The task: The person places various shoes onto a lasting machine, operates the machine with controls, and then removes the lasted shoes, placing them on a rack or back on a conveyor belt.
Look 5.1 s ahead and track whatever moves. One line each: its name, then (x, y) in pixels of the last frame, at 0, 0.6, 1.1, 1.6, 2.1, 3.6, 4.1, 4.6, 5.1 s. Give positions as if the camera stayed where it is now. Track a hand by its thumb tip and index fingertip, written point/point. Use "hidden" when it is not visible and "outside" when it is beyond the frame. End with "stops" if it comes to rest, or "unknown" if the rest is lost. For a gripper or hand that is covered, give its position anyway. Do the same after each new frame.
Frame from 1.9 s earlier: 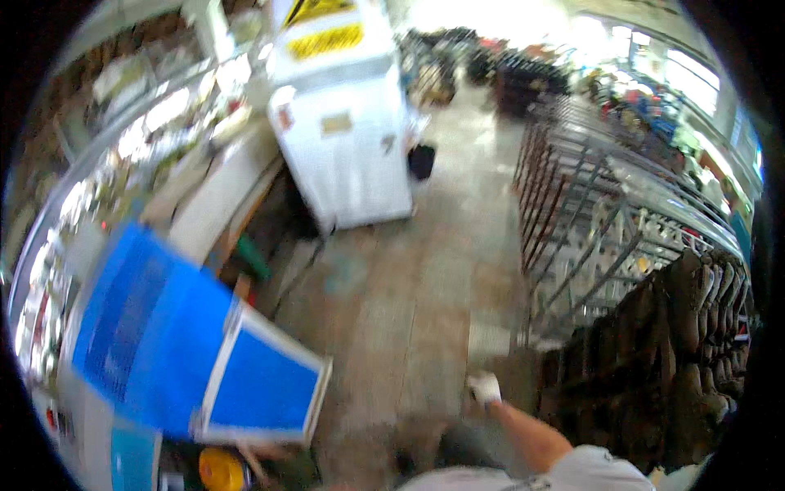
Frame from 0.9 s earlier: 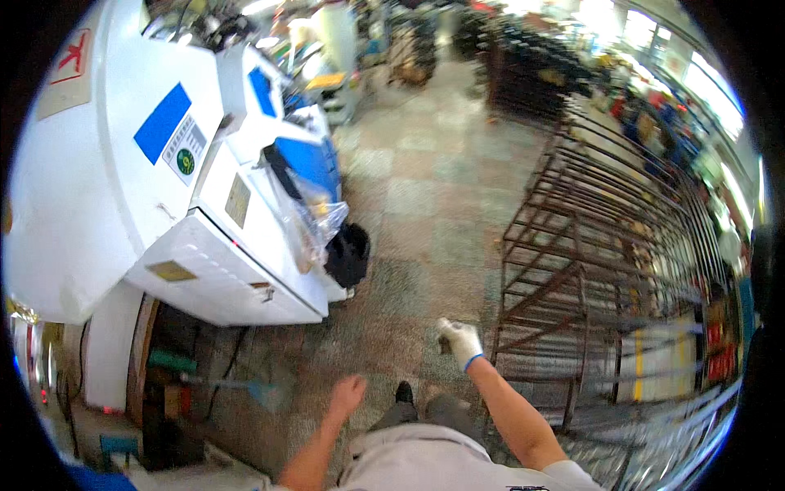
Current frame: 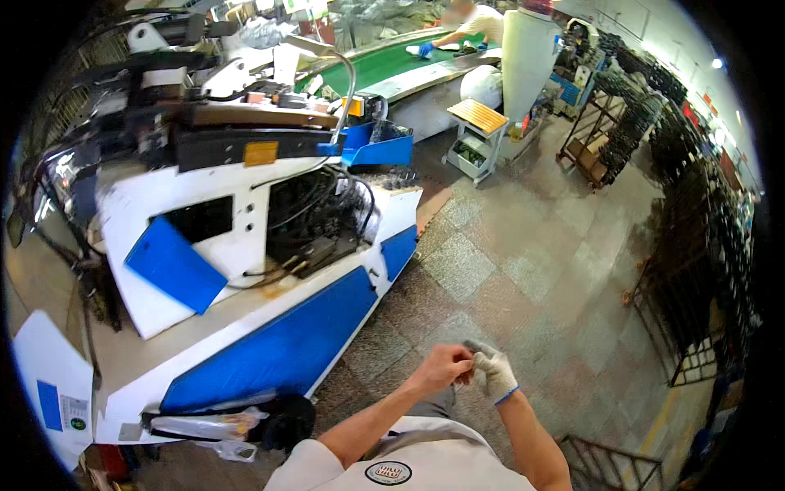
black and tan sneaker on a last: hidden (333, 97) (333, 97) (335, 99) (323, 92) (325, 118) (325, 118) (322, 115) (325, 122)
left hand: (474, 360)/(473, 364) (423, 227)/(418, 236) (354, 103)/(338, 116) (354, 105)/(348, 112) (335, 109)/(336, 116) (334, 130)/(329, 141) (339, 127)/(328, 129) (333, 123)/(322, 123) (336, 129)/(326, 129)
right hand: (477, 351)/(469, 340) (474, 117)/(467, 124) (399, 89)/(402, 94) (331, 100)/(338, 100) (325, 90)/(325, 99) (314, 115)/(308, 128) (315, 121)/(314, 131) (311, 118)/(311, 127) (314, 123)/(317, 133)

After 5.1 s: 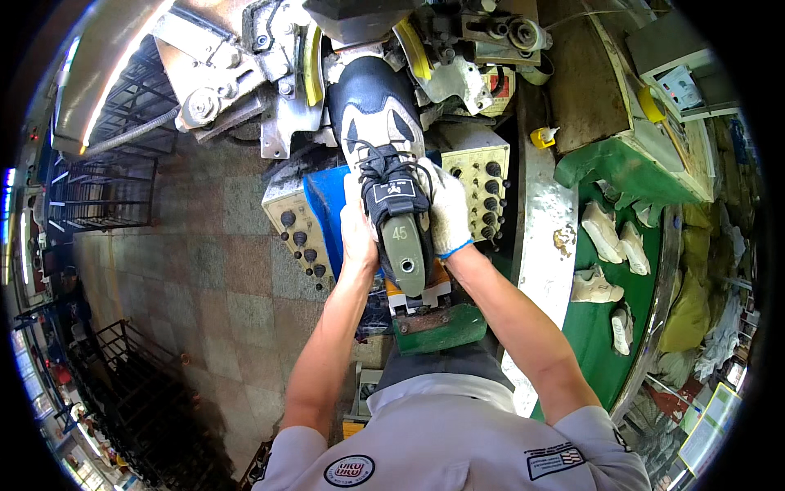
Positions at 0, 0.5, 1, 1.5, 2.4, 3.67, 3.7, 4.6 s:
black and tan sneaker on a last: (386, 172) (387, 167) (386, 208) (392, 179) hidden hidden hidden hidden
black and tan sneaker on a last: (622, 329) (622, 329) (622, 329) (622, 329) (628, 330) (410, 195) (406, 189) (396, 168)
left hand: (349, 182)/(386, 174) (351, 178)/(386, 178) (343, 191)/(360, 195) (387, 210)/(352, 197) (370, 187)/(342, 179) (338, 167)/(328, 151) (336, 164)/(324, 147) (358, 175)/(390, 171)
right hand: (422, 161)/(406, 161) (419, 163)/(404, 166) (427, 169)/(414, 160) (554, 304)/(550, 300) (625, 332)/(622, 325) (438, 162)/(419, 148) (435, 156)/(418, 143) (436, 141)/(421, 131)

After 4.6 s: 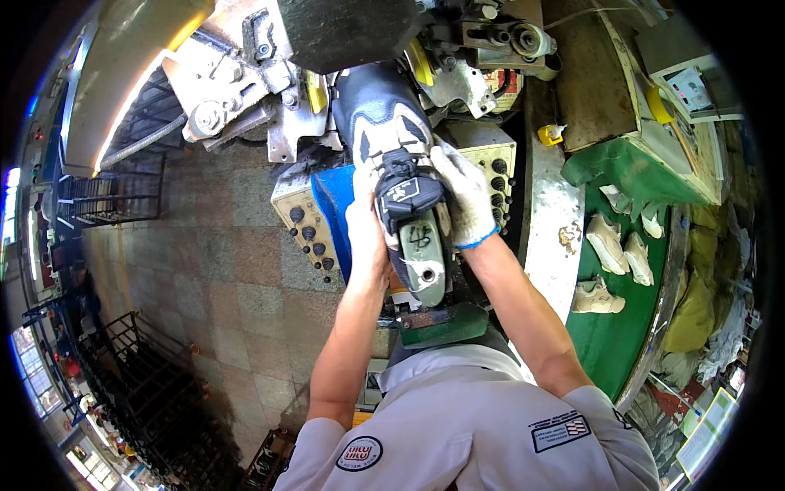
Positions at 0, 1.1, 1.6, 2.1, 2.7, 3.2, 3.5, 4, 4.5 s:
black and tan sneaker on a last: hidden hidden hidden hidden hidden (358, 305) (409, 330) (586, 348) (564, 381)
black and tan sneaker on a last: (396, 178) (391, 175) (394, 176) (404, 177) (405, 217) (405, 217) (405, 217) (364, 198) (360, 178)
left hand: (362, 177)/(394, 172) (338, 167)/(368, 174) (342, 174)/(372, 178) (350, 175)/(384, 175) (393, 275)/(372, 256) (364, 325)/(352, 316) (413, 390)/(383, 360) (370, 188)/(355, 190) (345, 188)/(340, 189)
right hand: (438, 146)/(424, 134) (425, 152)/(406, 144) (418, 157)/(404, 157) (428, 146)/(411, 165) (532, 220)/(509, 213) (539, 262)/(527, 239) (493, 329)/(471, 264) (601, 342)/(591, 331) (575, 388)/(567, 398)

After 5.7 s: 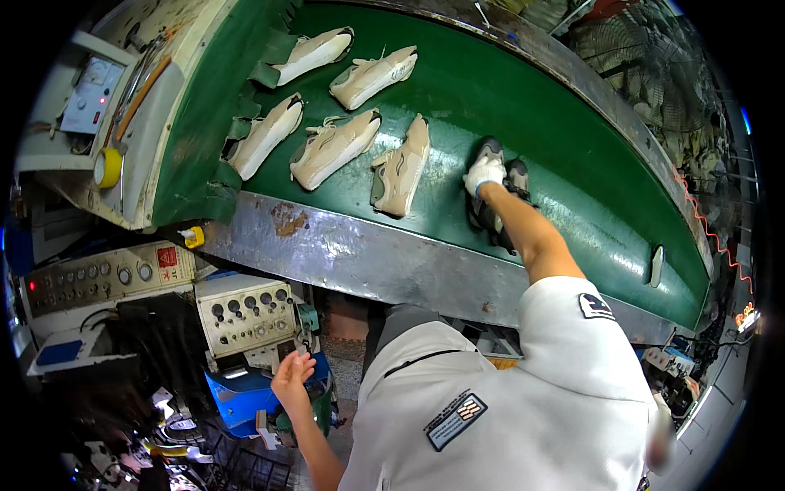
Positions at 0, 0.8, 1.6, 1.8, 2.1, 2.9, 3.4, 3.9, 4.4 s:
beige sneaker on a last: (401, 168) (345, 200) (222, 430) (222, 440) (222, 442) (265, 293) (284, 245) (289, 237) (255, 233)
beige sneaker on a last: (335, 149) (335, 149) (335, 149) (335, 149) (335, 149) (335, 149) (335, 149) (350, 155) (336, 211)
left hand: (294, 359)/(296, 353) (264, 314)/(276, 300) (211, 442)/(208, 420) (216, 453)/(204, 436) (216, 454)/(208, 436) (257, 418)/(246, 415) (269, 411)/(260, 407) (297, 274)/(264, 278) (274, 231)/(256, 228)
right hand: (465, 169)/(487, 153) (369, 229)/(386, 176) (266, 381)/(216, 373) (265, 390)/(214, 380) (265, 398)/(216, 385) (279, 313)/(289, 266) (298, 241)/(324, 222) (337, 151)/(349, 151) (351, 231)/(357, 204)

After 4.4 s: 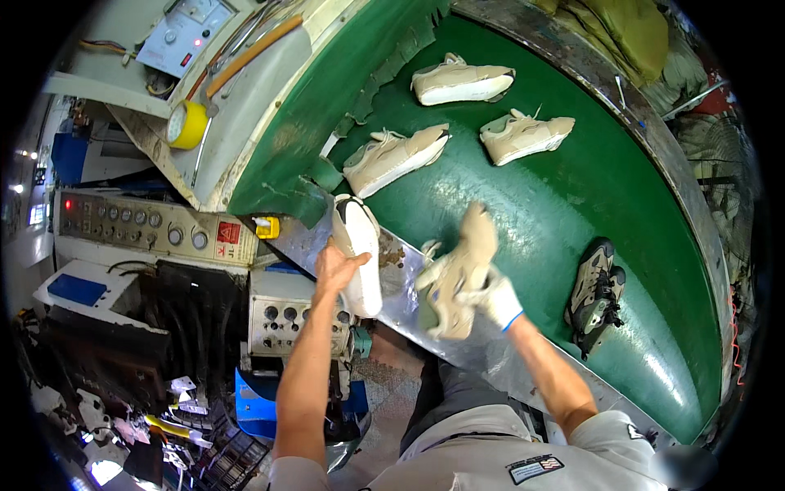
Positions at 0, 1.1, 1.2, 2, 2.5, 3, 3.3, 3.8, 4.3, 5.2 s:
beige sneaker on a last: (459, 273) (402, 283) stops
beige sneaker on a last: (525, 135) (525, 135) (525, 135) (525, 135) (525, 135) (525, 135) (525, 135) (525, 135) (525, 135) (551, 180)
left hand: (374, 255)/(353, 241) (300, 413)/(287, 411) (300, 409)/(289, 406) (304, 409)/(303, 406) (303, 408)/(303, 405) (303, 407)/(302, 405) (304, 415)/(303, 414) (296, 412)/(297, 411) (291, 425)/(286, 421) (289, 428)/(287, 424)
right hand: (461, 294)/(473, 264) (243, 416)/(216, 367) (124, 456)/(72, 399) (479, 340)/(486, 341) (431, 329)/(435, 334) (461, 336)/(471, 327) (459, 338)/(471, 332) (450, 341)/(456, 338) (492, 242)/(493, 252) (560, 188)/(539, 173)

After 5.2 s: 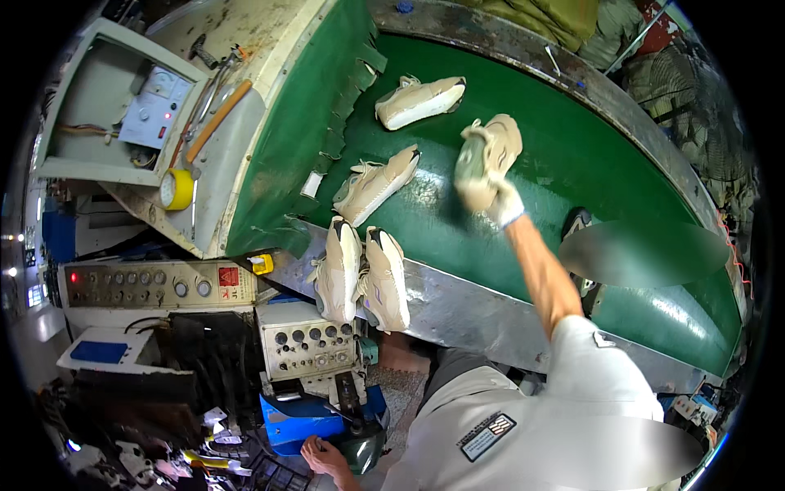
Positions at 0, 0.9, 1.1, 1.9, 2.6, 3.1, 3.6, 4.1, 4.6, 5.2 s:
beige sneaker on a last: (487, 160) (194, 446) (198, 488) (201, 468) (410, 305) (435, 285) (421, 292) stops
beige sneaker on a last: (375, 184) (375, 184) (375, 184) (375, 184) (375, 184) (375, 184) (375, 184) (380, 194) (475, 250) (471, 317)
left hand: (317, 440)/(314, 437) (321, 423)/(320, 425) (325, 417)/(327, 419) (324, 426)/(324, 426) (325, 416)/(321, 414) (319, 420)/(317, 418) (320, 431)/(319, 430) (322, 443)/(322, 442) (318, 433)/(318, 433) (318, 427)/(317, 428)
right hand: (498, 163)/(478, 155) (242, 437)/(199, 431) outside/(207, 471) outside/(230, 461) (408, 334)/(422, 303) (434, 319)/(453, 298) (436, 208)/(444, 217) (382, 177)/(391, 172) (489, 227)/(479, 211) (462, 315)/(475, 303)

